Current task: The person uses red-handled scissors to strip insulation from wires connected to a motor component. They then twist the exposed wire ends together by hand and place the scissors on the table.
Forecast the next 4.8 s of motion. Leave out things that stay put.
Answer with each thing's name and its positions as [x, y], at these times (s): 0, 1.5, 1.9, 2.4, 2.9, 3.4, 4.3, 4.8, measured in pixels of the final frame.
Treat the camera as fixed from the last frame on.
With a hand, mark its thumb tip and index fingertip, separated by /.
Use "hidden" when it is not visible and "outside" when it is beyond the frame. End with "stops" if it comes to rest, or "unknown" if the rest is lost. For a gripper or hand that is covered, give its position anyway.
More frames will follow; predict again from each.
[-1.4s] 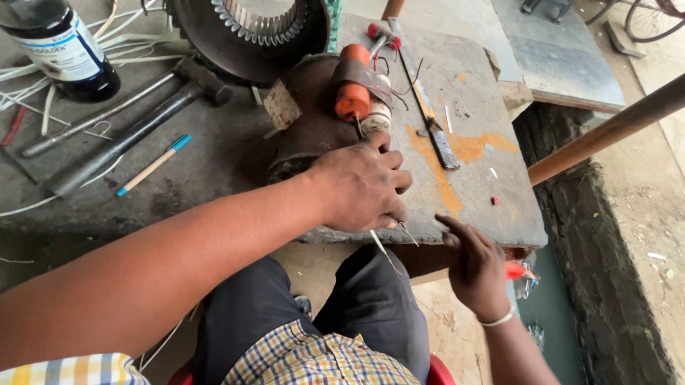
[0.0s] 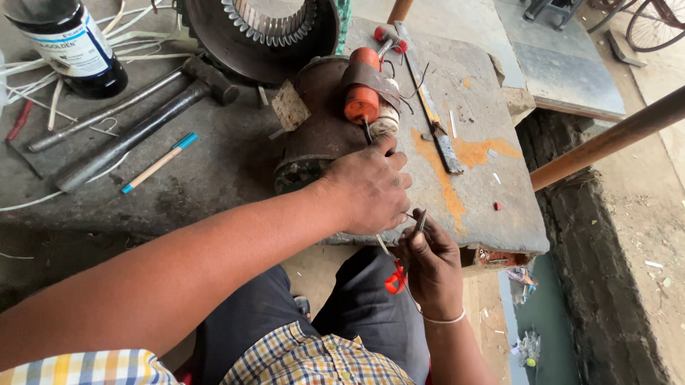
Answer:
red-handled scissors: [407, 257] [480, 213] [460, 248] [494, 250] [426, 234] [492, 215] [482, 217] [478, 222]
right hand: [418, 237]/[416, 214] [411, 229]/[412, 218] [432, 253]/[430, 223] [475, 245]/[486, 231] [415, 229]/[429, 225] [434, 242]/[430, 224] [413, 231]/[423, 218] [433, 201]/[433, 187]

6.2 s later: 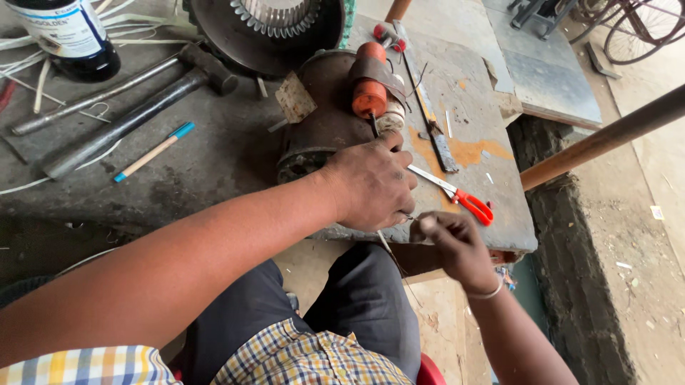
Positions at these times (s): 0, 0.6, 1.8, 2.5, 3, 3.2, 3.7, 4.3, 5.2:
red-handled scissors: [454, 194] [440, 182] [467, 230] [462, 214] [451, 250] [414, 263] [477, 251] [447, 258] [407, 249]
left hand: [399, 226]/[388, 210] [363, 211]/[376, 209] [369, 201]/[381, 204] [371, 206]/[383, 206] [374, 220]/[381, 208] stops
right hand: [424, 219]/[414, 224] [431, 176]/[428, 166] [450, 198]/[441, 172] [384, 234]/[392, 212] [425, 250]/[428, 231] [402, 262]/[404, 224] [456, 247]/[466, 228] [416, 246]/[418, 221] [401, 236]/[411, 216]

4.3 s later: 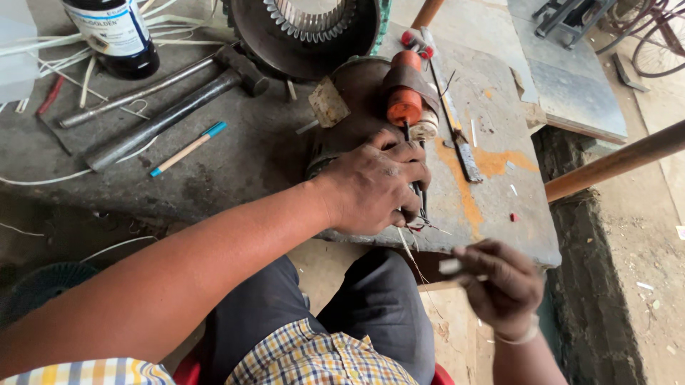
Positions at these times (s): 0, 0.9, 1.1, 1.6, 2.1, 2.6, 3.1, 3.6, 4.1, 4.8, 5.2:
red-handled scissors: [476, 272] [429, 258] [416, 249] [491, 260] [479, 228] [535, 242] [471, 218] [508, 271] [446, 302] [429, 285] [439, 313]
left hand: [398, 224]/[403, 214] [401, 221]/[406, 208] [397, 217]/[405, 208] [402, 221]/[409, 212] [401, 216]/[407, 210] [397, 223]/[400, 214] [397, 207]/[403, 208] [398, 213]/[400, 209] [392, 248]/[391, 251] [402, 233]/[401, 238] [409, 236]/[408, 236]
right hand: [442, 256]/[447, 232] [423, 244]/[434, 224] [406, 230]/[424, 224] [464, 256]/[467, 238] [423, 243]/[411, 221] [476, 237]/[480, 224] [401, 233]/[408, 213] [485, 265]/[495, 252] [433, 284]/[440, 269] [410, 270]/[422, 264] [421, 308]/[420, 291]

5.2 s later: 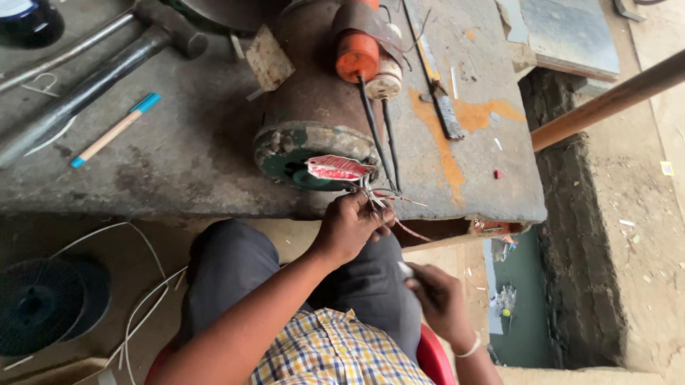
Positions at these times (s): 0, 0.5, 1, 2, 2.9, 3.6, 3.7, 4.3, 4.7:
red-handled scissors: [425, 287] [394, 277] [460, 265] [468, 274] [415, 254] [532, 278] [481, 282] [407, 251] [456, 297]
right hand: [406, 282]/[406, 265] [409, 240]/[404, 218] [444, 261]/[453, 246] [423, 274]/[431, 261] [390, 248]/[399, 226] [520, 265]/[526, 259] [484, 252]/[494, 235] [386, 230]/[401, 218] [471, 275]/[481, 259]

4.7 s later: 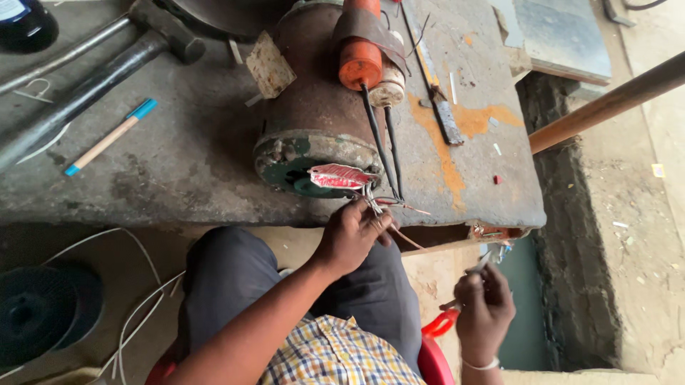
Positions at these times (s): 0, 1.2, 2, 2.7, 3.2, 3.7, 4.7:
red-handled scissors: [458, 302] [441, 172] stops
white-sleeved motor wires with copper ends: [385, 221] [367, 234] [353, 232] [365, 231] [363, 234] [372, 240] [362, 235]
left hand: [388, 217]/[389, 218] [360, 278]/[360, 282] [358, 258]/[353, 256] [366, 253]/[364, 244] [359, 251]/[365, 246] [365, 257]/[384, 259] [358, 253]/[355, 255]
right hand: [472, 279]/[482, 263] [400, 261]/[406, 242] [380, 260]/[382, 245] [379, 261]/[380, 248] [377, 262]/[378, 249] [378, 265]/[377, 250] [376, 259]/[375, 248]

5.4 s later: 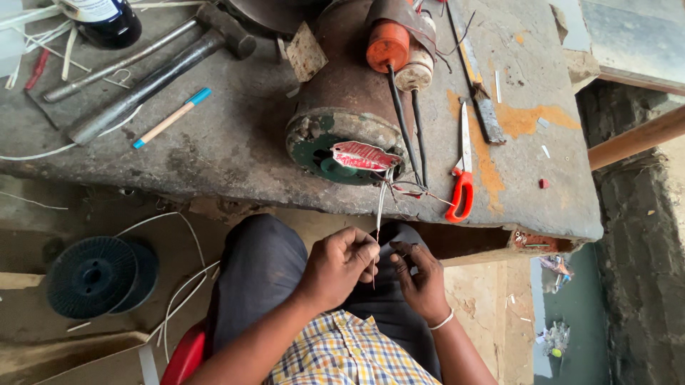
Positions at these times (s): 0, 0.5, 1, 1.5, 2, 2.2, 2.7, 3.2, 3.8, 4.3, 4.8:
white-sleeved motor wires with copper ends: [379, 226] [375, 223] [368, 221] [383, 227] [383, 227] [384, 228] [379, 227] [383, 227] [388, 227] stops
left hand: [376, 245]/[376, 248] [370, 247]/[362, 245] [363, 238]/[357, 239] [374, 240]/[379, 236] [375, 235]/[383, 235] [371, 231]/[374, 233] [380, 259]/[372, 230] [384, 263]/[362, 228] [379, 261]/[385, 242] [392, 234]/[400, 238] [389, 230]/[382, 229]
right hand: [393, 257]/[394, 244] [393, 256]/[393, 244] [394, 256]/[393, 246] [392, 256]/[394, 246] [394, 256]/[395, 246] [393, 257]/[394, 249] [391, 259]/[391, 252] [387, 248]/[374, 243] [387, 261]/[391, 251] [396, 258]/[398, 259] [405, 252]/[409, 247]

